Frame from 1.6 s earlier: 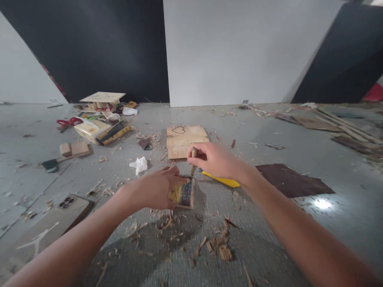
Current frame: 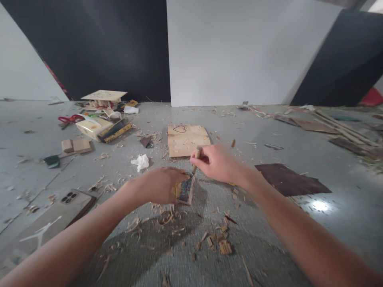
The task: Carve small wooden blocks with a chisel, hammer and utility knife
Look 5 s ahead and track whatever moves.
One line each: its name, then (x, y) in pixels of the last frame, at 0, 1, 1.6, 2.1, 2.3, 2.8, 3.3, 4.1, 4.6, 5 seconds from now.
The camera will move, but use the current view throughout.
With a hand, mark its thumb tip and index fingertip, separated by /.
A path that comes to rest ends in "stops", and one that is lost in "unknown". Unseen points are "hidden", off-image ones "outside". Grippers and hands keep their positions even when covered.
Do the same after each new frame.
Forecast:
wooden-handled chisel: (196, 161) (197, 161) (197, 157) (198, 157) (199, 157) (191, 159) (206, 163) (210, 159) (206, 160) (205, 160)
yellow and blue painted wooden block: (182, 189) (181, 189) (186, 188) (188, 188) (189, 188) (191, 188) (192, 189) (186, 184) (188, 190) (188, 190)
left hand: (185, 204)/(190, 179) (187, 203)/(191, 186) (187, 198)/(189, 182) (191, 200)/(190, 181) (191, 201)/(189, 182) (194, 202)/(190, 184) (195, 200)/(190, 185) (189, 196)/(187, 180) (187, 202)/(195, 182) (188, 203)/(194, 183)
right hand: (193, 160)/(198, 167) (193, 159)/(200, 166) (193, 147)/(194, 156) (201, 139)/(203, 158) (202, 133)/(200, 151) (192, 139)/(194, 157) (214, 149)/(212, 169) (218, 142)/(224, 162) (212, 140)/(214, 161) (210, 142)/(213, 162)

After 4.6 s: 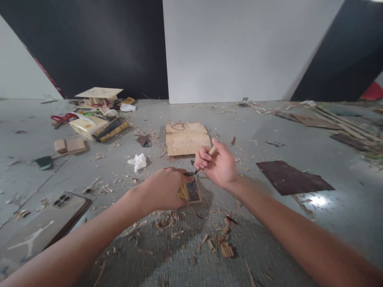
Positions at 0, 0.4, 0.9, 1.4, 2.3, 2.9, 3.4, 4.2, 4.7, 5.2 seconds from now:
wooden-handled chisel: (206, 159) (205, 159) (202, 158) (200, 159) (204, 168) (208, 190) (208, 163) (207, 163) (201, 159) (197, 161)
right hand: (212, 138)/(214, 160) (210, 140)/(214, 162) (208, 135)/(207, 154) (203, 138)/(203, 158) (211, 151)/(209, 171) (213, 183)/(219, 197) (215, 144)/(216, 167) (213, 146)/(216, 166) (206, 139)/(207, 159) (198, 143)/(201, 164)

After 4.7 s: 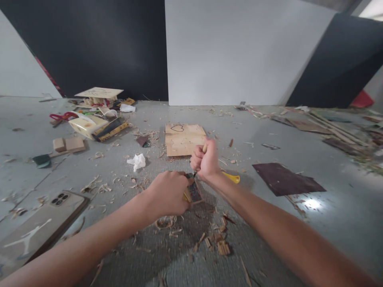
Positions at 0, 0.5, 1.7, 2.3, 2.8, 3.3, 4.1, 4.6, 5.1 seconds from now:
wooden-handled chisel: (200, 159) (196, 161) (216, 207) (206, 159) (205, 160) (201, 160) (203, 166) (217, 148) (226, 150)
yellow and blue painted wooden block: (190, 192) (190, 193) (187, 189) (186, 189) (188, 189) (189, 189) (185, 189) (180, 165) (183, 166)
left hand: (190, 202)/(190, 187) (193, 205)/(190, 189) (186, 199)/(186, 187) (185, 200)/(190, 180) (186, 200)/(189, 183) (188, 198)/(186, 185) (186, 200)/(191, 183) (178, 177)/(193, 151) (178, 176)/(199, 155)
right hand: (205, 140)/(206, 159) (197, 144)/(200, 164) (214, 216)/(224, 215) (213, 140)/(212, 162) (211, 142)/(212, 162) (205, 144)/(205, 163) (210, 146)/(209, 167) (202, 149)/(208, 155) (207, 151)/(207, 161)

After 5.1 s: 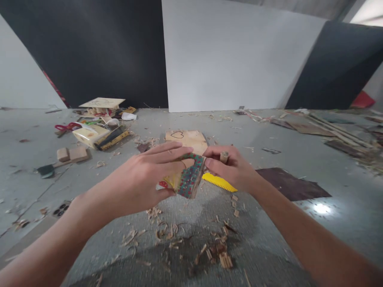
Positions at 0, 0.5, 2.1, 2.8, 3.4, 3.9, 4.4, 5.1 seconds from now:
wooden-handled chisel: (223, 159) (223, 157) (202, 164) (222, 150) (206, 153) (199, 156) (200, 154) (205, 148)
yellow and blue painted wooden block: (183, 175) (183, 173) (182, 177) (173, 191) stops
plain wooden block with carved notch: (78, 153) (78, 153) (78, 153) (78, 153) (84, 149) (116, 145) (121, 136) (189, 141)
right hand: (205, 160)/(205, 170) (202, 161)/(203, 168) (200, 171)/(206, 171) (216, 153)/(213, 157) (202, 158)/(205, 163) (196, 160)/(196, 165) (194, 158)/(193, 161) (193, 147)/(195, 158)

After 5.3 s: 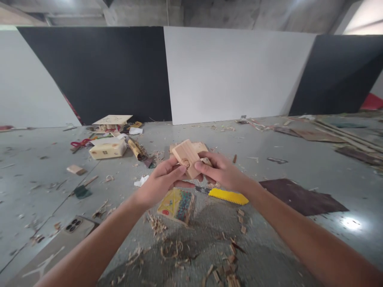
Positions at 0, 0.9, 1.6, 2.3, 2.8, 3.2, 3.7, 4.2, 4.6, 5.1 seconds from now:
wooden-handled chisel: (205, 162) (210, 161) (214, 156) (216, 160) (212, 161) (234, 143) (199, 179) (197, 181) stops
plain wooden block with carved notch: (189, 158) (188, 162) (193, 163) (196, 176) (191, 176) (176, 163) (162, 159) (164, 161) stops
left hand: (188, 166)/(197, 161) (190, 169)/(190, 165) (195, 175)/(195, 172) (199, 185)/(195, 168) (193, 177)/(198, 167) (180, 163)/(184, 159) (187, 172)/(173, 156) (189, 173)/(172, 159) (192, 175)/(176, 162) (192, 179)/(173, 159)
right hand: (194, 165)/(191, 167) (196, 165)/(195, 166) (202, 160)/(212, 169) (200, 168)/(200, 173) (195, 164)/(198, 174) (230, 143)/(218, 142) (201, 181)/(194, 173) (199, 178)/(194, 179) (196, 178)/(191, 180) (196, 179)/(192, 180)

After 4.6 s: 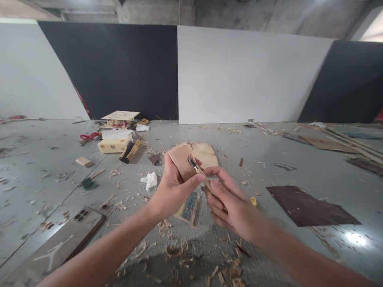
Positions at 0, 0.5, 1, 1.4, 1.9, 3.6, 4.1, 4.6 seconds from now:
wooden-handled chisel: (206, 180) (206, 182) (207, 182) (208, 183) (205, 181) (205, 169) (195, 208) (215, 191)
plain wooden block with carved notch: (183, 160) (181, 160) (184, 162) (182, 160) (185, 164) (142, 160) stops
left hand: (205, 174)/(188, 161) (205, 178)/(185, 157) (203, 175)/(188, 161) (203, 178)/(184, 153) (204, 178)/(187, 163) unknown
right hand: (209, 178)/(203, 180) (209, 178)/(204, 180) (208, 178)/(204, 181) (209, 179)/(206, 181) (206, 178)/(204, 182) (206, 176)/(199, 173) (194, 240)/(186, 199) (213, 197)/(207, 199)

